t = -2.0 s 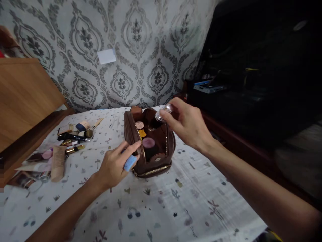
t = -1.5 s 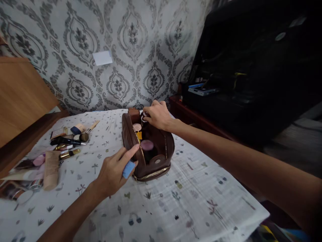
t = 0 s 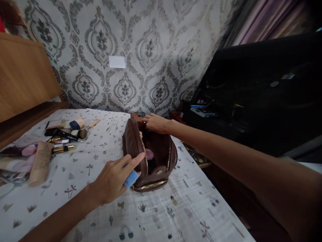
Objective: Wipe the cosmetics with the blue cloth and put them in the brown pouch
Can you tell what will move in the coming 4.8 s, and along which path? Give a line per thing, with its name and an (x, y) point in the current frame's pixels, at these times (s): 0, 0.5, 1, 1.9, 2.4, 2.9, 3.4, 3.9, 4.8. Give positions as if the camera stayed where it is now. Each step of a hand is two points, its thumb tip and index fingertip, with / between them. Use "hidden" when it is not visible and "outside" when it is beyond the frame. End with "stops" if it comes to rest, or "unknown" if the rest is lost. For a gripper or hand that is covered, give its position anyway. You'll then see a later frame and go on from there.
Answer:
blue cloth: (131, 179) (131, 178) (149, 123) (149, 123) (148, 122) (148, 121) (142, 116) (132, 120) (114, 140)
left hand: (136, 171)/(145, 153) (136, 170)/(144, 154) (147, 130)/(146, 122) (152, 131)/(148, 123) (149, 131)/(148, 124) (149, 128)/(148, 125) (148, 120)/(150, 117) (133, 121)/(144, 120) (122, 138)/(123, 134)
right hand: (149, 128)/(149, 130) (147, 127)/(147, 116) (147, 126)/(149, 118) (153, 125)/(153, 120) (152, 124)/(152, 121) (153, 123)/(154, 121) (152, 123)/(153, 119) (156, 116)/(154, 121) (182, 150)/(170, 150)

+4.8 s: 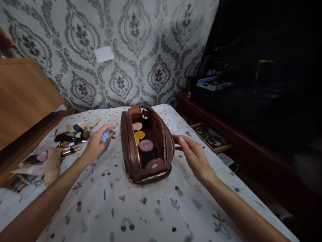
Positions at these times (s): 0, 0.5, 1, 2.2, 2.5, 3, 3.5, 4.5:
blue cloth: (105, 137) (87, 161) (88, 159) (59, 156) (57, 158) (54, 162) (50, 165) (34, 164)
beige cosmetic tube: (53, 165) (53, 165) (53, 165) (53, 165) (53, 165) (53, 165) (63, 160) (97, 148)
left hand: (112, 134)/(115, 130) (96, 155)/(97, 160) (92, 155)/(97, 154) (56, 152)/(63, 149) (15, 168)/(22, 164) (47, 166)/(41, 167) (59, 164)/(54, 166) (33, 163)/(35, 162)
right hand: (177, 136)/(168, 138) (142, 205)/(137, 210) (93, 187)/(86, 186) (84, 179)/(85, 181) (85, 180)/(85, 182) stops

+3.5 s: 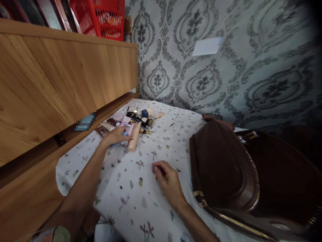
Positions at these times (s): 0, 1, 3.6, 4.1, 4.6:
blue cloth: (125, 134) (115, 126) (124, 127) (133, 137) (147, 151)
red bottle with white cap: (112, 122) hidden hidden hidden (151, 146)
beige cosmetic tube: (134, 136) (156, 140) stops
pink tube with silver cap: (128, 130) (141, 140) stops
left hand: (132, 137)/(126, 136) (115, 126)/(115, 125) (122, 128)/(129, 123) unknown
right hand: (156, 168)/(152, 168) (156, 168)/(152, 169) (157, 169)/(152, 166) (166, 163)/(163, 156) (168, 161)/(169, 152)

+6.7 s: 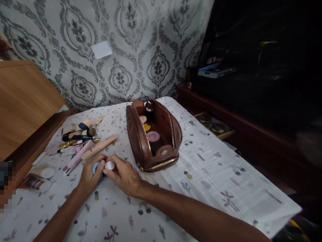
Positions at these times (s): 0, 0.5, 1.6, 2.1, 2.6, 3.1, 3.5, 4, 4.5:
blue cloth: (97, 168) (92, 168) (94, 171) (85, 176) (89, 183) (92, 178) (90, 191) (71, 187) (99, 156)
red bottle with white cap: (106, 167) (104, 170) (103, 169) (98, 175) (100, 177) (98, 180) (98, 181) (87, 178) (118, 154)
left hand: (105, 160)/(109, 163) (98, 158)/(102, 164) (100, 164)/(106, 159) (93, 169)/(101, 161) (95, 177)/(101, 168) (96, 168)/(105, 167) (99, 193)/(99, 171) (78, 165)/(91, 165) (107, 134)/(113, 145)
right hand: (104, 170)/(105, 165) (104, 166)/(109, 164) (104, 169)/(107, 165) (102, 168)/(109, 166) (100, 172)/(107, 170) (99, 177)/(102, 173) (97, 176)/(102, 171) (91, 177)/(94, 168) (127, 150)/(124, 142)

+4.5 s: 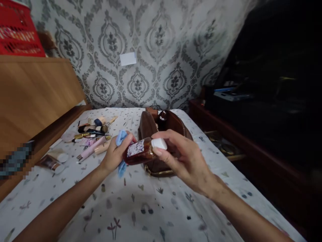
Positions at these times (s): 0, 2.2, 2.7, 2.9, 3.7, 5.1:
blue cloth: (121, 149) (149, 205) (145, 216) (139, 217) (137, 187) (173, 174)
red bottle with white cap: (141, 151) (179, 204) (153, 224) (154, 226) (162, 220) (212, 171)
left hand: (132, 132)/(133, 142) (165, 203)/(156, 193) (156, 208)/(154, 209) (148, 205)/(147, 206) (139, 179)/(137, 173) (193, 173)/(188, 155)
right hand: (154, 148)/(151, 141) (173, 199)/(163, 185) outside/(133, 182) unknown

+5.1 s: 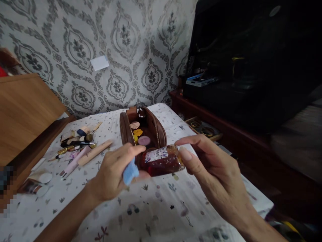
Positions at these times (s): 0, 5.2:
blue cloth: (130, 172) (117, 151)
red bottle with white cap: (162, 161) (133, 113)
brown leather pouch: (143, 132) (145, 143)
left hand: (147, 166)/(147, 150) (125, 145)/(131, 136)
right hand: (179, 147)/(175, 151) (133, 102)/(131, 107)

